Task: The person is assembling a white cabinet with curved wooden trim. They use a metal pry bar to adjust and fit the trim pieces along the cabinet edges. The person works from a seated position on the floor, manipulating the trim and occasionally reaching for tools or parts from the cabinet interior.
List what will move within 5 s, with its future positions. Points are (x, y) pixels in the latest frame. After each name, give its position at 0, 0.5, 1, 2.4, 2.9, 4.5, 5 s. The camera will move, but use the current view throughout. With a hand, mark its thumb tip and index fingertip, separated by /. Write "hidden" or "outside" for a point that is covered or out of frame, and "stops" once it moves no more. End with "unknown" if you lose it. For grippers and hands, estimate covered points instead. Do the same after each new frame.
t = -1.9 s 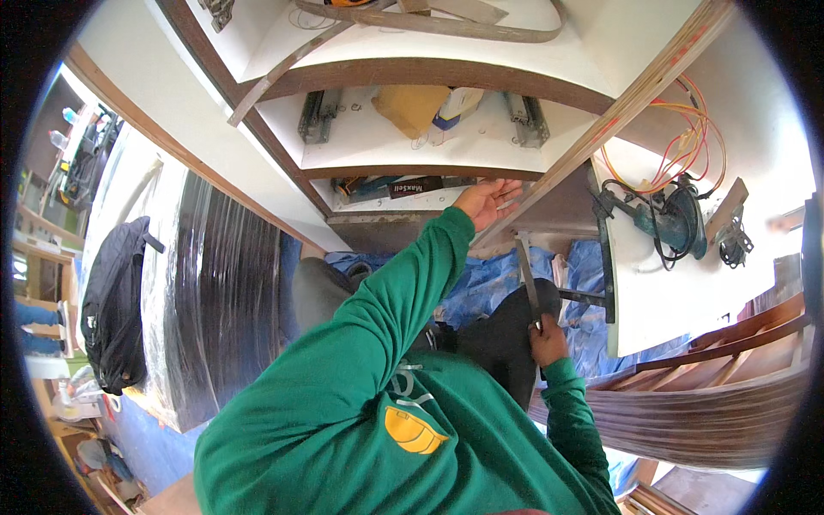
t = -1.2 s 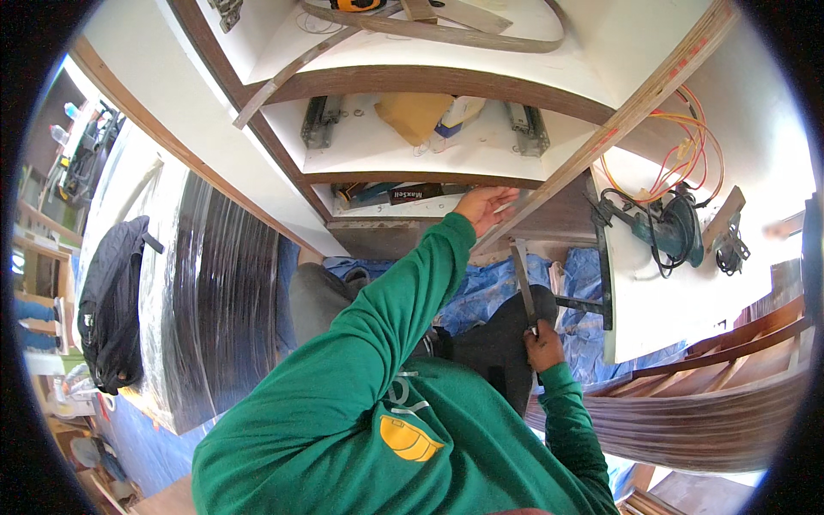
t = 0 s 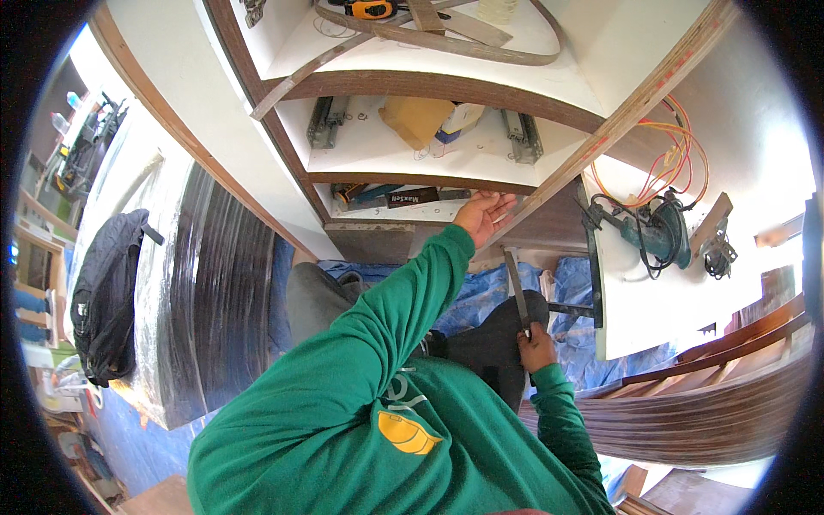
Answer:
left hand: (495, 194)/(495, 196) (498, 193)/(496, 194) (498, 193)/(495, 194) (494, 193)/(494, 195) (476, 198)/(480, 192) (364, 196)/(367, 188) (400, 192)/(404, 186)

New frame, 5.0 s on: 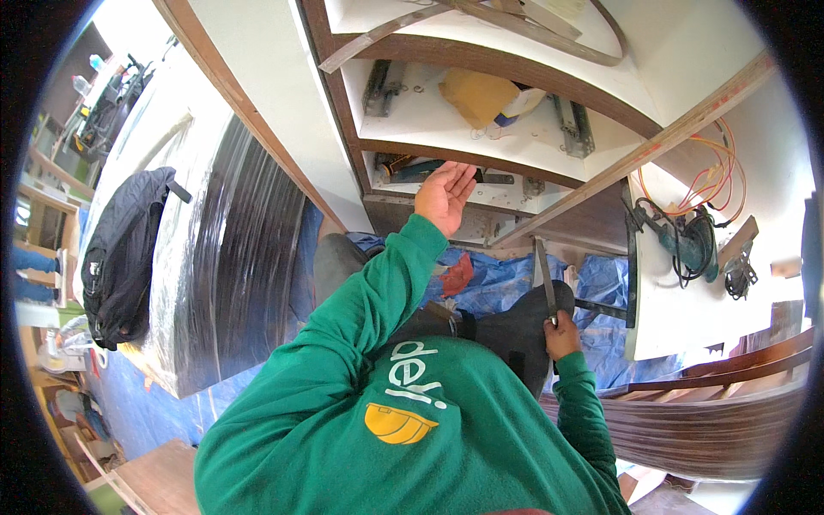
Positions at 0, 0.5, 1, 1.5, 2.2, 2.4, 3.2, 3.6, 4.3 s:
left hand: (449, 169)/(453, 164) (431, 165)/(434, 160) (378, 153)/(380, 152) (363, 154)/(368, 150) (393, 160)/(397, 154) (407, 163)/(409, 156) (461, 169)/(460, 162) (455, 172)/(453, 163) (453, 165)/(450, 165)

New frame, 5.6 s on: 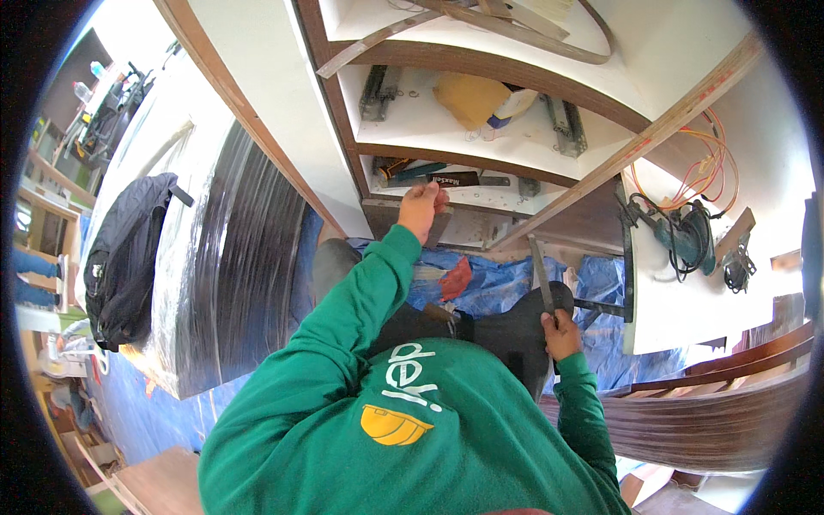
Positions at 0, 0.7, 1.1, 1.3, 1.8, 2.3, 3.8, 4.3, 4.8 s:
metal file with black handle: (547, 299) (414, 228) (381, 215) (369, 212) (351, 209) (368, 205) (422, 196) (426, 200) (428, 205)
left hand: (444, 192)/(434, 178) (373, 167)/(375, 157) (367, 207)/(378, 201) (370, 224)/(374, 212) (355, 240)/(354, 221) (375, 236)/(373, 220) (429, 222)/(427, 212) (429, 233)/(428, 206) (434, 242)/(434, 226)
right hand: (544, 319)/(549, 316) (408, 216)/(402, 219) (376, 198)/(370, 196) (367, 194)/(365, 189) (356, 186)/(351, 190) (373, 185)/(366, 186) (428, 171)/(420, 169) (429, 183)/(421, 183) (429, 193)/(422, 193)

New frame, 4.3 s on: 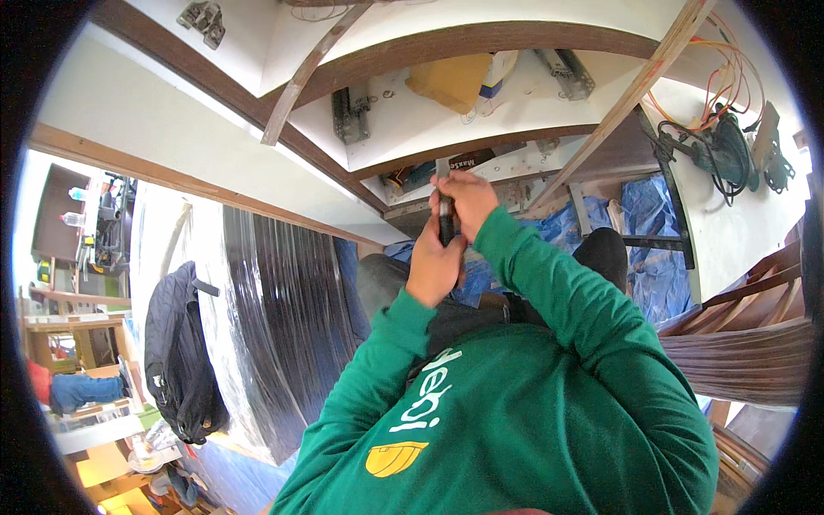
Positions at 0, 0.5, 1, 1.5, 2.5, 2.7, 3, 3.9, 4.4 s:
metal file with black handle: (445, 201) (450, 205) (497, 205) (554, 256) (548, 256) (548, 255) (548, 254) (479, 239) (414, 243)
left hand: (461, 236)/(450, 206) (469, 244)/(463, 225) (482, 216)/(479, 202) (456, 143)/(447, 139) (442, 162)/(440, 156) (467, 157)/(470, 152) (500, 152)/(499, 145) (366, 223)/(378, 221) (383, 247)/(392, 233)
right hand: (442, 181)/(433, 183) (446, 191)/(439, 193) (491, 177)/(486, 180) (551, 253)/(545, 255) (545, 254)/(541, 258) (545, 254)/(541, 257) (545, 253)/(540, 256) (471, 227)/(462, 231) (402, 225)/(393, 233)

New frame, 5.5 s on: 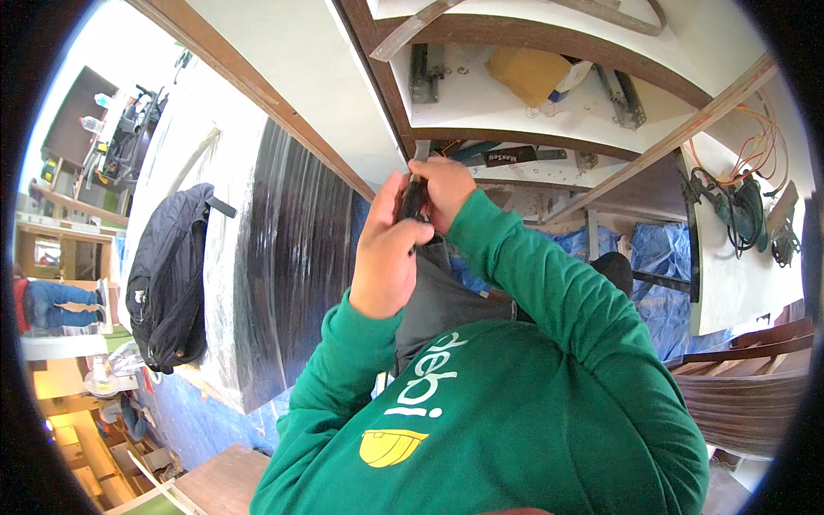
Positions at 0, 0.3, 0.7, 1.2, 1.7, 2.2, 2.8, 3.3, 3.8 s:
metal file with black handle: (415, 191) (405, 192) (437, 186) (465, 189) (493, 191) (514, 198) (553, 205) (575, 250) (560, 278)
left hand: (420, 230)/(408, 177) (406, 236)/(394, 176) (438, 222)/(423, 168) (479, 222)/(457, 168) (515, 232)/(492, 172) (543, 252)/(529, 190) (577, 251)/(577, 194) (521, 160)/(503, 149) (527, 152)/(525, 145)
right hand: (412, 162)/(411, 171) (410, 164)/(410, 175) (429, 160)/(432, 171) (463, 160)/(461, 174) (485, 167)/(485, 173) (512, 184)/(507, 181) (548, 183)/(544, 181) (573, 234)/(567, 240) (560, 278)/(553, 271)

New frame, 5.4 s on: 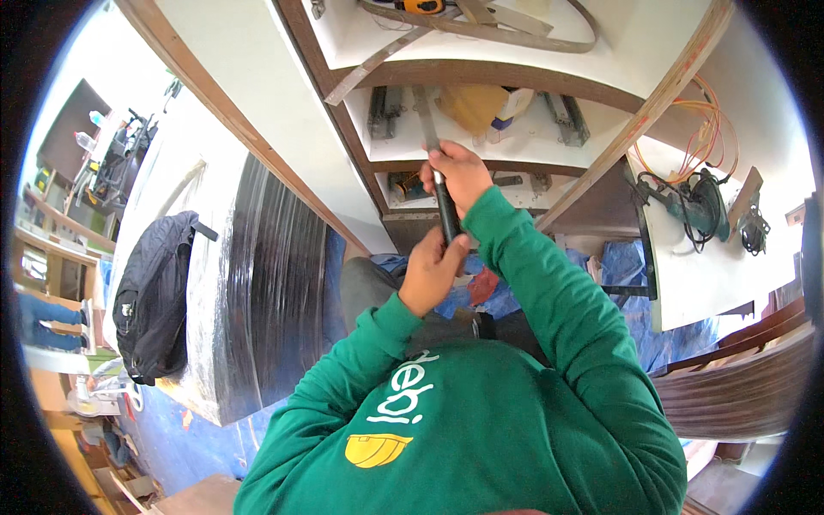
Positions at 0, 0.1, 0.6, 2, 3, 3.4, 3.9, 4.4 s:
metal file with black handle: (438, 174) (422, 154) (406, 121) (404, 112) stops
tool in black MaxSell sleeve: (497, 182) (497, 182) (497, 182) (470, 186) (462, 190) hidden hidden hidden
left hand: (464, 244)/(463, 254) (440, 216)/(436, 231) (415, 146)/(406, 165) (418, 260)/(406, 241) (440, 275)/(429, 256) stops
right hand: (436, 155)/(426, 155) (446, 167)/(441, 168) (503, 198)/(498, 177) (502, 200)/(505, 186) (492, 205)/(494, 185) (494, 190)/(497, 183) (478, 162)/(488, 155) (469, 170)/(471, 161)

